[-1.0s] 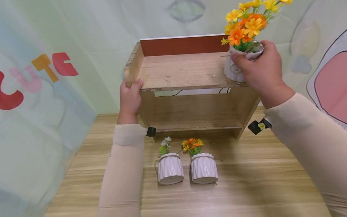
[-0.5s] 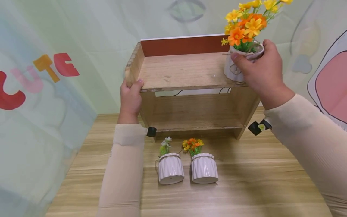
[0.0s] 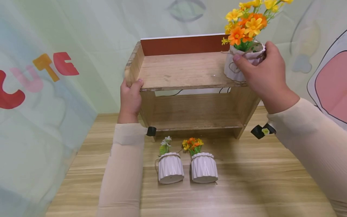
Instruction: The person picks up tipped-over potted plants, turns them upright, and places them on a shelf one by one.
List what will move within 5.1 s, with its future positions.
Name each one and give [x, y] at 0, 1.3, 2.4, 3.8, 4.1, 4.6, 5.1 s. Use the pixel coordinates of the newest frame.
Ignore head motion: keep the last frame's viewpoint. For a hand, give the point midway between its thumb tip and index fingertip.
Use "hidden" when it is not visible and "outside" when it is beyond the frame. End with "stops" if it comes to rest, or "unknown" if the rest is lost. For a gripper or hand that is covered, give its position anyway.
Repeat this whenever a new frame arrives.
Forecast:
right hand: [236, 51] [246, 62] [216, 101] [207, 121] [206, 126] [204, 132] [203, 140]

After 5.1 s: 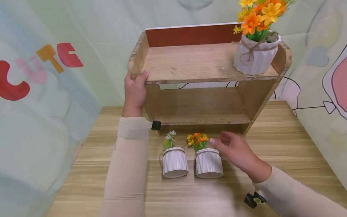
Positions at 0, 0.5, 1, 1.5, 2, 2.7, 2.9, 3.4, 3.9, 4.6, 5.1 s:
white ribbed pot with orange and yellow flowers: [208, 157] [208, 157] [208, 157] [208, 157] [208, 157] [208, 157] [208, 155] [207, 154] [207, 151] [206, 149] [205, 147]
right hand: [208, 136] [208, 143] [205, 152] [201, 157] [201, 156] [201, 155] [202, 152] [201, 149] [202, 146] [201, 144] [201, 143]

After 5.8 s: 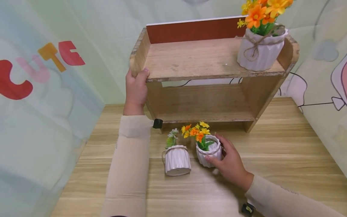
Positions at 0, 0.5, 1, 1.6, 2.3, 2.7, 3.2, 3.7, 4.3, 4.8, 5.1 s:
white ribbed pot with orange and yellow flowers: [208, 147] [208, 150] [209, 151] stops
right hand: [203, 145] [205, 148] [206, 150] [207, 153] [204, 151] stops

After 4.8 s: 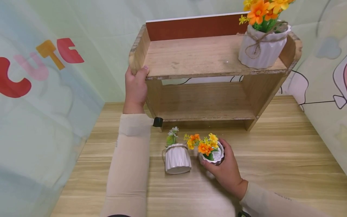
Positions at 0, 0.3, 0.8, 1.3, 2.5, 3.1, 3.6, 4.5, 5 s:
white ribbed pot with orange and yellow flowers: [211, 153] [211, 152] [211, 152] [211, 151] [212, 147] [214, 142] [216, 136] [217, 124] [217, 118]
right hand: [203, 149] [203, 148] [201, 148] [201, 148] [203, 145] [206, 139] [206, 132] [206, 119] [208, 112]

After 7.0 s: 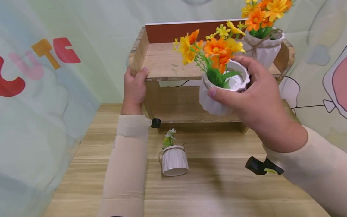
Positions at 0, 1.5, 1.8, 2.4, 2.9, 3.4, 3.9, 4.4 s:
white ribbed pot with orange and yellow flowers: [222, 81] [219, 55] [217, 51] [213, 48] [211, 46] [208, 43] stops
right hand: [211, 77] [209, 50] [206, 48] [203, 43] [202, 40] [200, 38] stops

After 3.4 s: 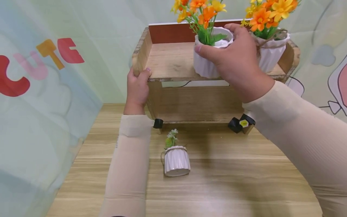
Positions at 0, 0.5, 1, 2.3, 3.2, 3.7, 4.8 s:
right hand: [204, 38] [201, 38] [202, 38] [206, 38] [210, 38] [213, 41] [219, 60]

